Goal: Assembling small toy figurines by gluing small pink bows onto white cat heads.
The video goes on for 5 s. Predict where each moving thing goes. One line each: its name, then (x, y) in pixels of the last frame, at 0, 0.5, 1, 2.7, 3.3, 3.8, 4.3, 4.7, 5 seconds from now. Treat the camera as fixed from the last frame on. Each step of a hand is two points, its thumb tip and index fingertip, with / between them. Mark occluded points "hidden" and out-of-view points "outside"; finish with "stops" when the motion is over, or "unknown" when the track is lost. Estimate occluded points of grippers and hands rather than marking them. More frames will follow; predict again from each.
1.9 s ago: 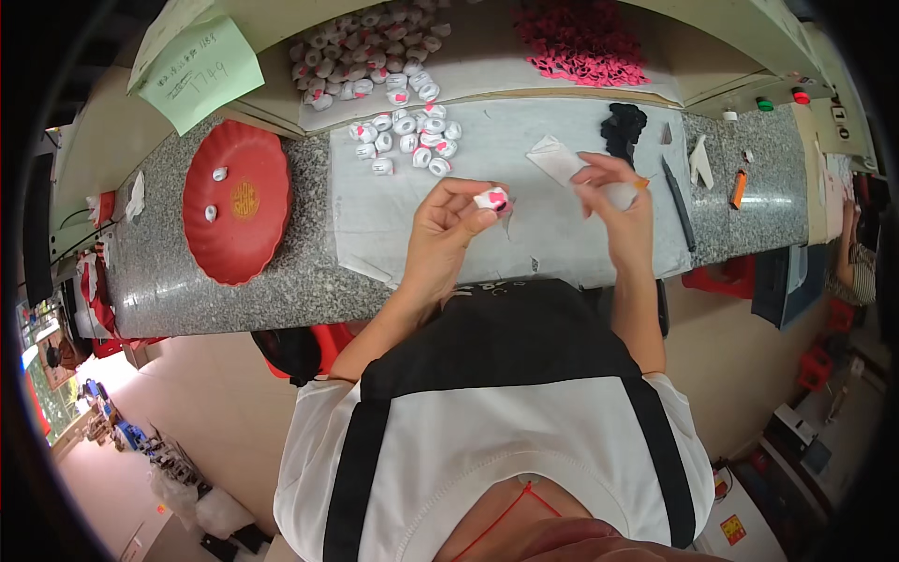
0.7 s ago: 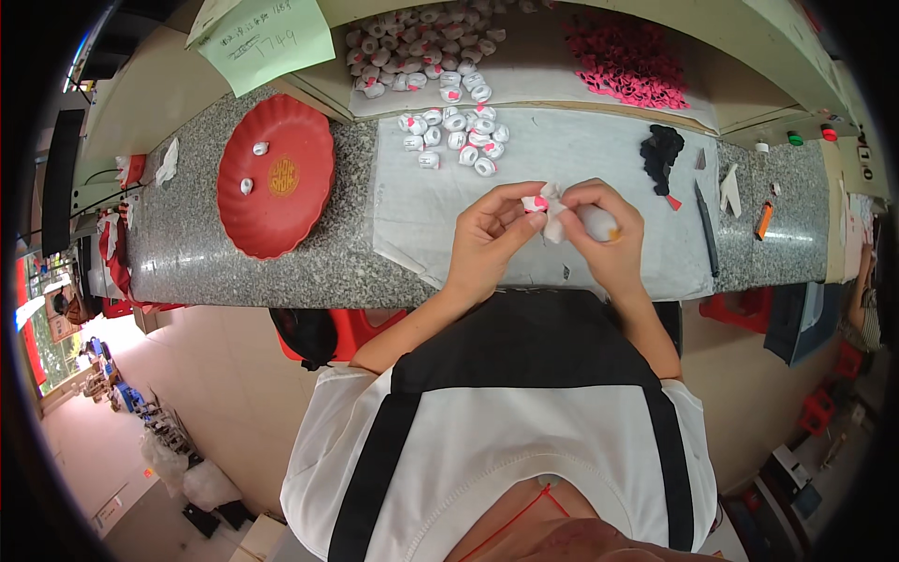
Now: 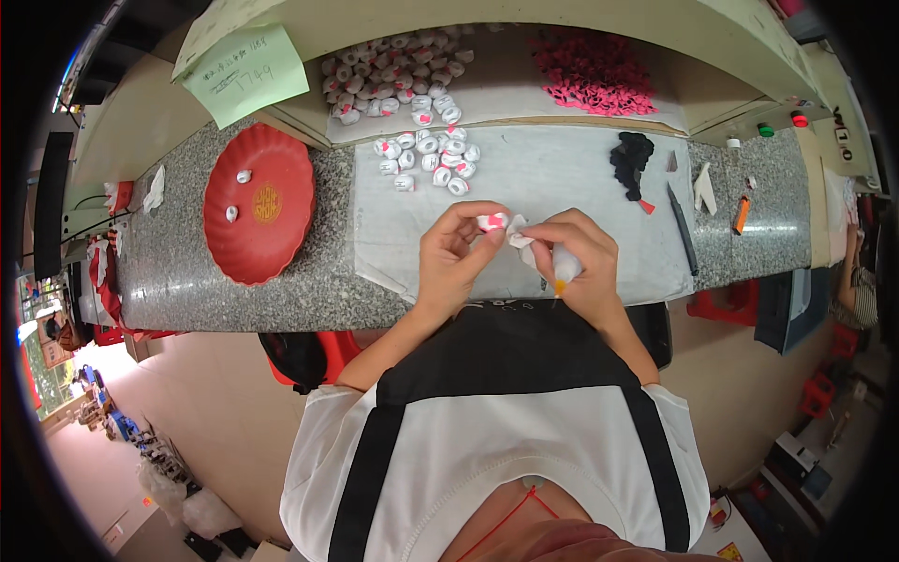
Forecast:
glue bottle with orange nozzle: (566, 264) (629, 219) (608, 233) (629, 270) (628, 273) (621, 276) (621, 169) (565, 86) (606, 162)
small white tissue: (521, 239) (593, 185) stops
white toy cat head: (492, 222) (258, 239) stops
white toy cat head: (392, 149) (392, 149) (399, 147) (542, 203) (545, 208) (542, 211) (433, 172) (447, 186) (474, 185)
left hand: (501, 235)/(500, 210) (325, 223)/(308, 215) (405, 153)/(396, 137) (539, 227)/(539, 181) (543, 229)/(544, 186) (547, 232)/(550, 193) (445, 194)/(430, 154) (459, 206)/(445, 166) (484, 206)/(477, 167)
right hand: (538, 244)/(533, 230) (604, 208)/(613, 181) (591, 234)/(608, 187) (601, 299)/(648, 254) (599, 296)/(648, 261) (590, 296)/(640, 258) (612, 180)/(624, 164) (562, 91)/(568, 78) (569, 158)/(570, 153)

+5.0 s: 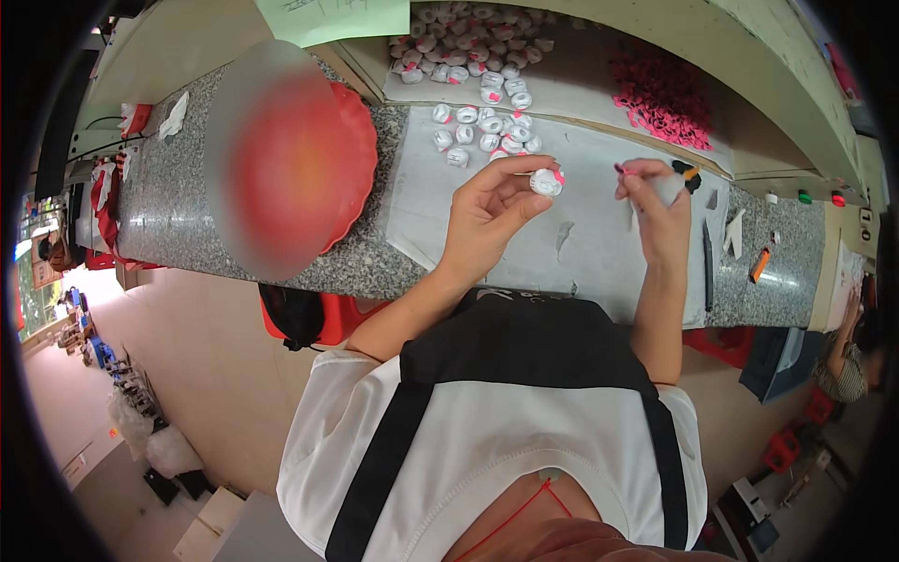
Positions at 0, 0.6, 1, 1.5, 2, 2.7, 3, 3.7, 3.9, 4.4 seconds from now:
glue bottle with orange nozzle: (666, 188) (656, 244) (649, 252) (644, 247) (646, 249) (653, 212) (661, 256) (683, 251) (645, 251) (635, 263)
small white tissue: (656, 204) (656, 204) (656, 204) (656, 204) (656, 204) (643, 196) (621, 217) (650, 227) stops
white toy cat head: (546, 181) (622, 229) (618, 226) (626, 243) (627, 241) (612, 215) (620, 223) (618, 224) (632, 239) (595, 265)
small pink and black bow piece: (620, 169) (594, 228) (596, 228) (602, 243) (600, 240) (592, 218) (602, 225) (599, 224) (605, 237) (590, 256)
left hand: (547, 203)/(548, 162) (586, 232)/(602, 205) (584, 236)/(594, 202) (589, 246)/(601, 219) (587, 247)/(600, 216) (578, 217)/(586, 191) (586, 227)/(592, 197) (584, 221)/(595, 196) (597, 242)/(605, 212) (577, 259)/(586, 233)
right hand: (632, 175)/(633, 169) (611, 238)/(619, 232) (609, 244)/(623, 220) (599, 251)/(608, 221) (603, 247)/(605, 215) (648, 211)/(653, 199) (630, 228)/(638, 217) (662, 243)/(669, 231) (609, 245)/(620, 218) (590, 258)/(596, 235)

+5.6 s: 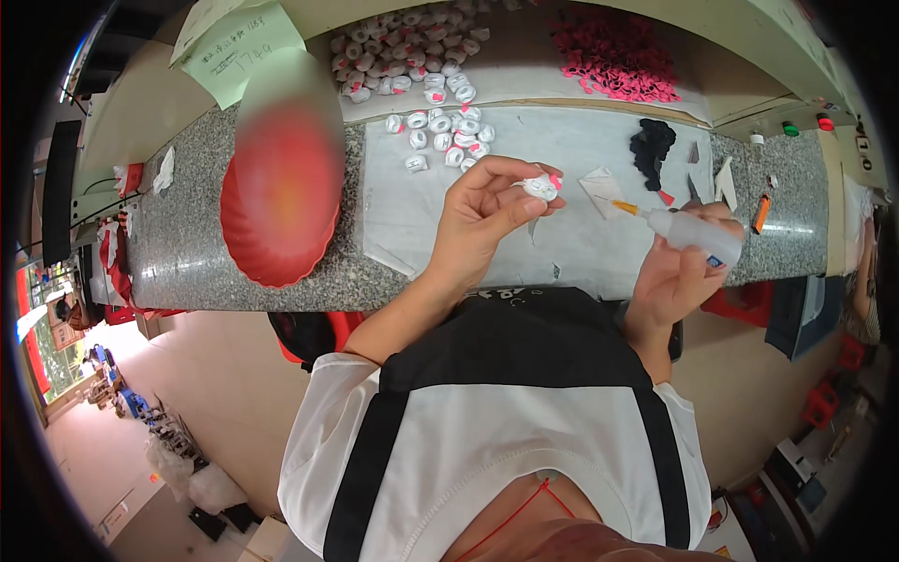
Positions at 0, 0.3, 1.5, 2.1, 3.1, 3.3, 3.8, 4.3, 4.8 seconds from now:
glue bottle with orange nozzle: (691, 233) (654, 274) (640, 282) (638, 280) (613, 103) (605, 110) (617, 204) (610, 206) (598, 216)
white toy cat head: (541, 187) (551, 194) (555, 200) (554, 203) (419, 162) (418, 165) (521, 178) (539, 196) (543, 210)
left hand: (539, 207)/(537, 170) (549, 217)/(545, 169) (552, 225)/(553, 176) (555, 229)/(555, 183) (429, 179)/(408, 143) (433, 182)/(415, 146) (522, 199)/(520, 161) (536, 216)/(536, 179) (532, 228)/(538, 194)
right hand: (694, 245)/(710, 214) (630, 299)/(679, 262) (593, 299)/(662, 276) (595, 298)/(659, 271) (604, 105)/(610, 86) (602, 111)/(603, 98) (566, 207)/(573, 198) (562, 206)/(568, 195) (549, 225)/(550, 190)

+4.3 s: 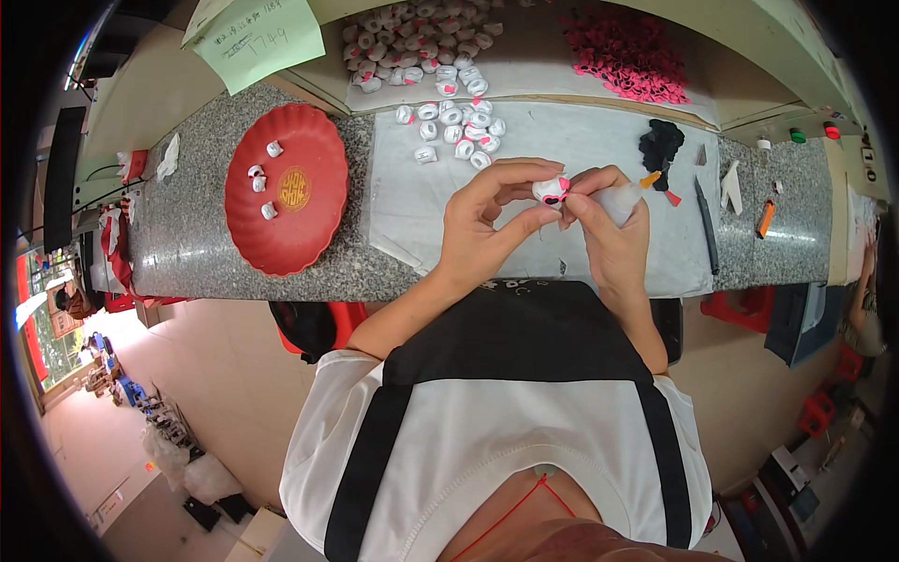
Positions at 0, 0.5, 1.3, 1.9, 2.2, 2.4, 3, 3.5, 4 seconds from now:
glue bottle with orange nozzle: (620, 202) (608, 212) (607, 215) (597, 211) (629, 199) (647, 203) (593, 243) (654, 212) (649, 203)
small white tissue: (609, 185) (609, 185) (609, 185) (609, 185) (607, 184) (616, 182) (554, 193) (609, 189) (606, 176)
white toy cat head: (551, 190) (550, 203) (546, 204) (541, 199) (537, 183) (546, 181) (535, 196) (521, 194) (302, 181)
left hand: (546, 209)/(547, 172) (543, 221)/(549, 187) (545, 226)/(550, 191) (536, 214)/(534, 191) (531, 198)/(529, 173) (536, 194)/(535, 166) (544, 216)/(541, 181) (535, 211)/(537, 179) (332, 179)/(319, 163)
right hand: (572, 201)/(578, 190) (559, 219)/(561, 184) (561, 225)/(561, 191) (553, 217)/(551, 190) (623, 197)/(629, 181) (620, 193)/(625, 182) (565, 212)/(572, 201) (608, 206)/(614, 196) (624, 194)/(636, 164)

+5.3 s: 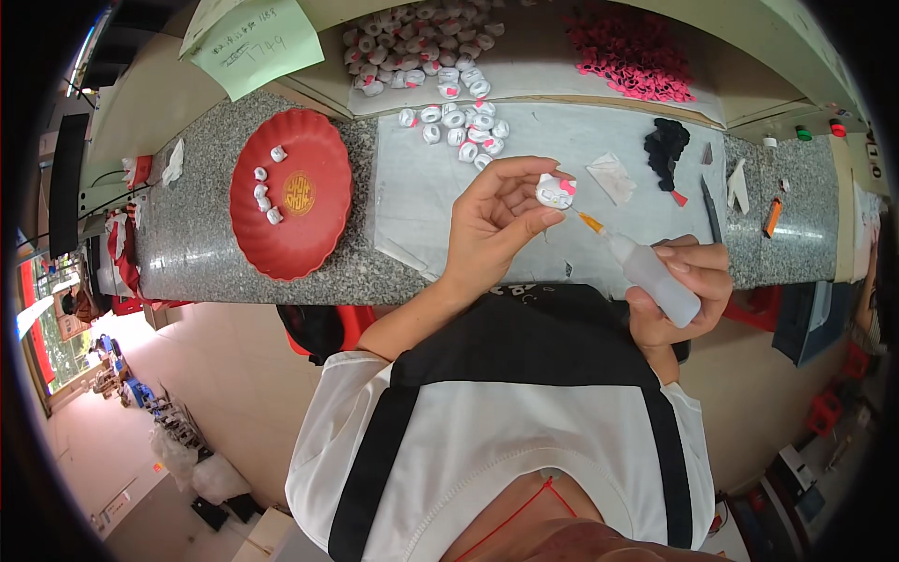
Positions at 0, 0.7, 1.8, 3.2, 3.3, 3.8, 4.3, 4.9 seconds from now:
glue bottle with orange nozzle: (653, 278) (647, 282) (642, 271) (603, 196) (598, 196) (652, 218) (616, 214) (609, 222)
white toy cat head: (556, 191) (554, 193) (552, 194) (572, 201) (567, 203) (557, 187) (549, 195) (558, 216)
small pink and black bow piece: hidden hidden hidden (575, 182) (571, 181) (605, 210) (556, 208) (559, 225)
left hand: (555, 216)/(548, 169) (556, 219)/(550, 173) (552, 219)/(555, 182) (563, 221)/(564, 180) (560, 221)/(561, 181) (552, 209)/(549, 168) (547, 212)/(550, 175) (549, 231)/(554, 195)
right hand: (615, 297)/(677, 266) (609, 298)/(667, 270) (611, 281)/(662, 254) (577, 193)/(585, 174) (577, 193)/(587, 179) (610, 217)/(620, 211) (572, 217)/(581, 209) (565, 233)/(570, 193)

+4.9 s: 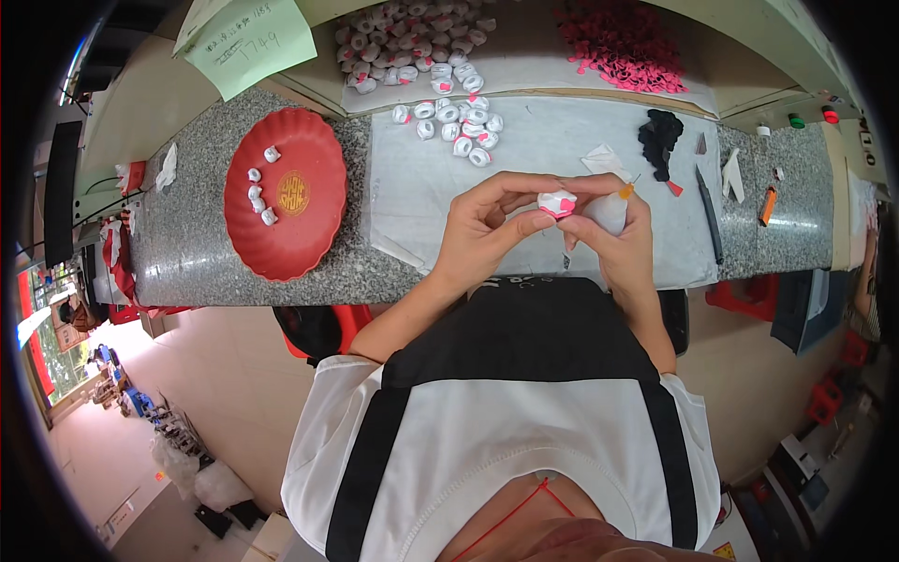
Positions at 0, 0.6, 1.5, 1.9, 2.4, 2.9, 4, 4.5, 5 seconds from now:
glue bottle with orange nozzle: (607, 211) (608, 216) (596, 210) (590, 180) (620, 187) (679, 239) (647, 259) (639, 261) (655, 227)
white toy cat head: (556, 204) (558, 205) (524, 214) (311, 180) (264, 152) stops
white toy cat head: (462, 146) (462, 146) (462, 146) (462, 146) (464, 152) (539, 169) (555, 185) (558, 188) (519, 171)
left hand: (548, 221)/(552, 184) (549, 223)/(552, 195) (538, 220)/(540, 205) (352, 182)/(336, 159) (470, 164)/(472, 144) (542, 191)/(544, 154) (556, 212)/(545, 151) (555, 212)/(551, 154) (524, 192)/(511, 141)
right hand: (563, 223)/(567, 183) (562, 225)/(564, 196) (554, 223)/(551, 201) (563, 192)/(563, 150) (622, 203)/(620, 175) (661, 256)/(696, 219) (614, 279)/(671, 246) (606, 280)/(662, 248) (633, 232)/(672, 209)

